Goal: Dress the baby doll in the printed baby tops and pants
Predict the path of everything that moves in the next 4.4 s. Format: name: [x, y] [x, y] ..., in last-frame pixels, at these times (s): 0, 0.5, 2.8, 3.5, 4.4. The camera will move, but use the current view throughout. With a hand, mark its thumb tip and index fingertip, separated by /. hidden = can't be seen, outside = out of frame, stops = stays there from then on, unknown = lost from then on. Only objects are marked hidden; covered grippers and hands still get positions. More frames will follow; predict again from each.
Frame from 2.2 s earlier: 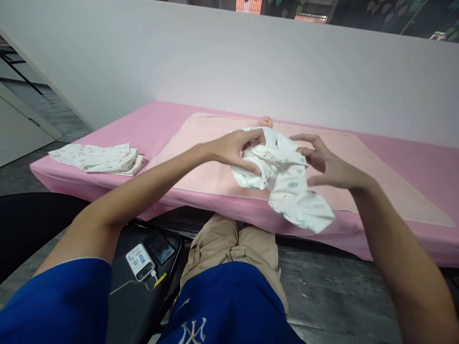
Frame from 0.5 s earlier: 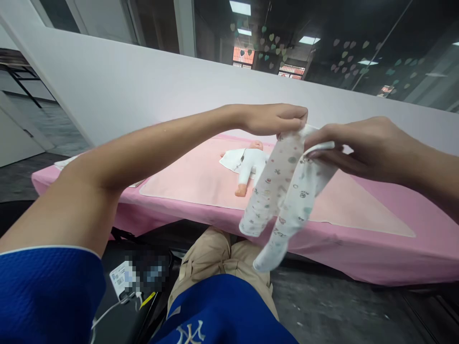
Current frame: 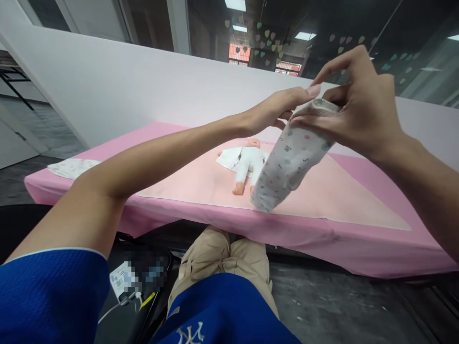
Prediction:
white baby pants with green print: [294, 158] [284, 157] [133, 155] stops
white baby top with green print: [229, 159] [229, 159] [229, 159] [229, 159] [264, 161]
left hand: [327, 95]/[310, 115] [317, 110]/[299, 109] [108, 141]/[97, 140] [227, 154]/[225, 150] [241, 152]/[236, 153]
right hand: [287, 126]/[315, 84] [298, 133]/[314, 98] [165, 169]/[163, 168] [233, 153]/[235, 155] [239, 157]/[242, 145]

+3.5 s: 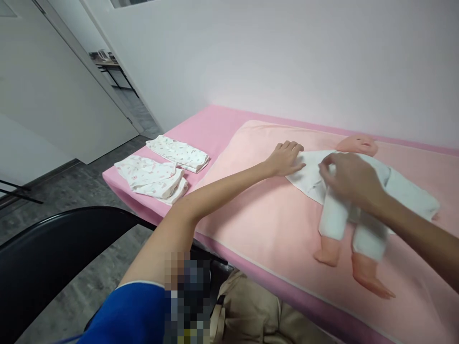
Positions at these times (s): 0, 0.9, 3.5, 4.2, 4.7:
baby doll: [362, 191] [362, 191] [347, 186] [445, 191] outside
white baby top with green print: [312, 177] [392, 191] [447, 216] stops
left hand: [305, 164]/[301, 153] [328, 159]/[315, 156] [378, 168]/[378, 154] [382, 163]/[363, 154] outside
right hand: [322, 168]/[322, 169] [322, 166]/[332, 144] [427, 192]/[431, 172] outside unknown

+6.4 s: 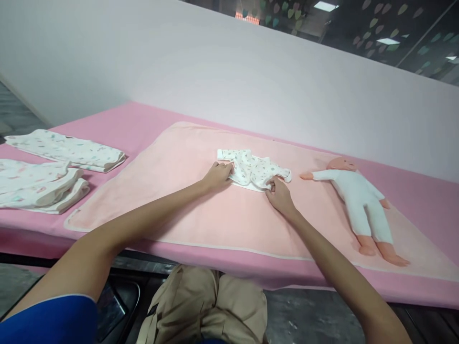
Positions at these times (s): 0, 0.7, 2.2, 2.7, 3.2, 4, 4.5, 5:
white baby top with green print: [253, 170] [245, 246] hidden hidden hidden [281, 312] hidden hidden
left hand: [228, 179]/[230, 174] [206, 248]/[203, 238] [296, 120]/[278, 119] [274, 115]/[261, 114] [281, 111]/[260, 113] [264, 131]/[255, 125] [272, 147]/[248, 136] [305, 144]/[270, 136]
right hand: [270, 191]/[270, 186] [285, 262]/[279, 256] [370, 167]/[356, 176] [343, 148]/[348, 166] [381, 131]/[371, 160] [311, 154]/[325, 171] [319, 154]/[333, 170] [334, 130]/[337, 171]

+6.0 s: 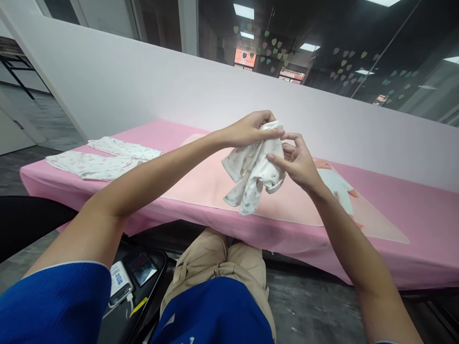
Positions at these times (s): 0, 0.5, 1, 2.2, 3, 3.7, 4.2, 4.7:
white baby top with green print: [257, 167] [260, 164] [249, 175] [238, 167] [138, 139] [133, 150] stops
white baby top with pink print: [92, 164] [92, 164] [92, 164] [92, 164] [92, 164] [113, 161] hidden hidden
left hand: [288, 136]/[273, 132] [296, 136]/[282, 128] [301, 142]/[282, 138] [261, 145]/[260, 139] [128, 122]/[127, 127] [89, 155]/[47, 150] unknown
right hand: [269, 158]/[280, 142] [271, 156]/[268, 151] [260, 159]/[256, 156] [243, 166]/[240, 161] [159, 150]/[168, 149] [181, 180]/[179, 178] [189, 176]/[187, 175] [215, 180]/[216, 180]

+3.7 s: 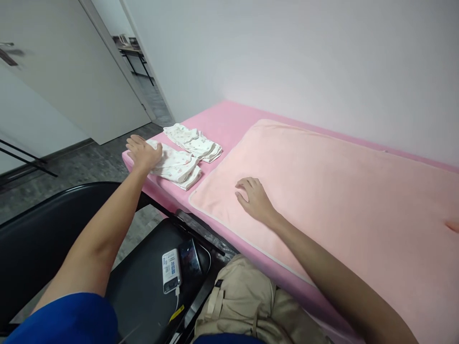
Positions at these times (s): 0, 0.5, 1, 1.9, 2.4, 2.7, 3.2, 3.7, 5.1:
white baby top with pink print: [171, 162] hidden hidden [418, 321] [395, 269] [359, 226] [333, 215] [314, 202] [336, 197]
right hand: [238, 193]/[236, 189] [251, 202]/[248, 198] [302, 248]/[299, 239] unknown

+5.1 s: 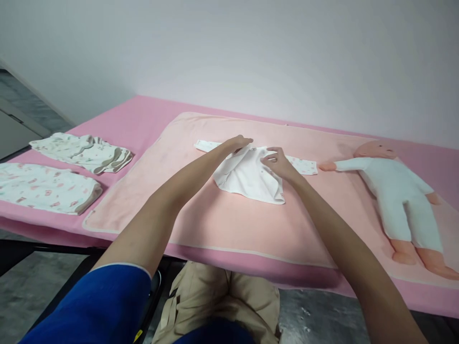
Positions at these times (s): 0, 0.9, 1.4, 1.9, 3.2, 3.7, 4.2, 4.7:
right hand: [264, 161]/[271, 152] [254, 178]/[257, 180] [245, 188]/[251, 193] [246, 190]/[249, 196] [212, 193]/[210, 185] [254, 193]/[258, 198] [305, 181]/[304, 194] [302, 192]/[310, 194]

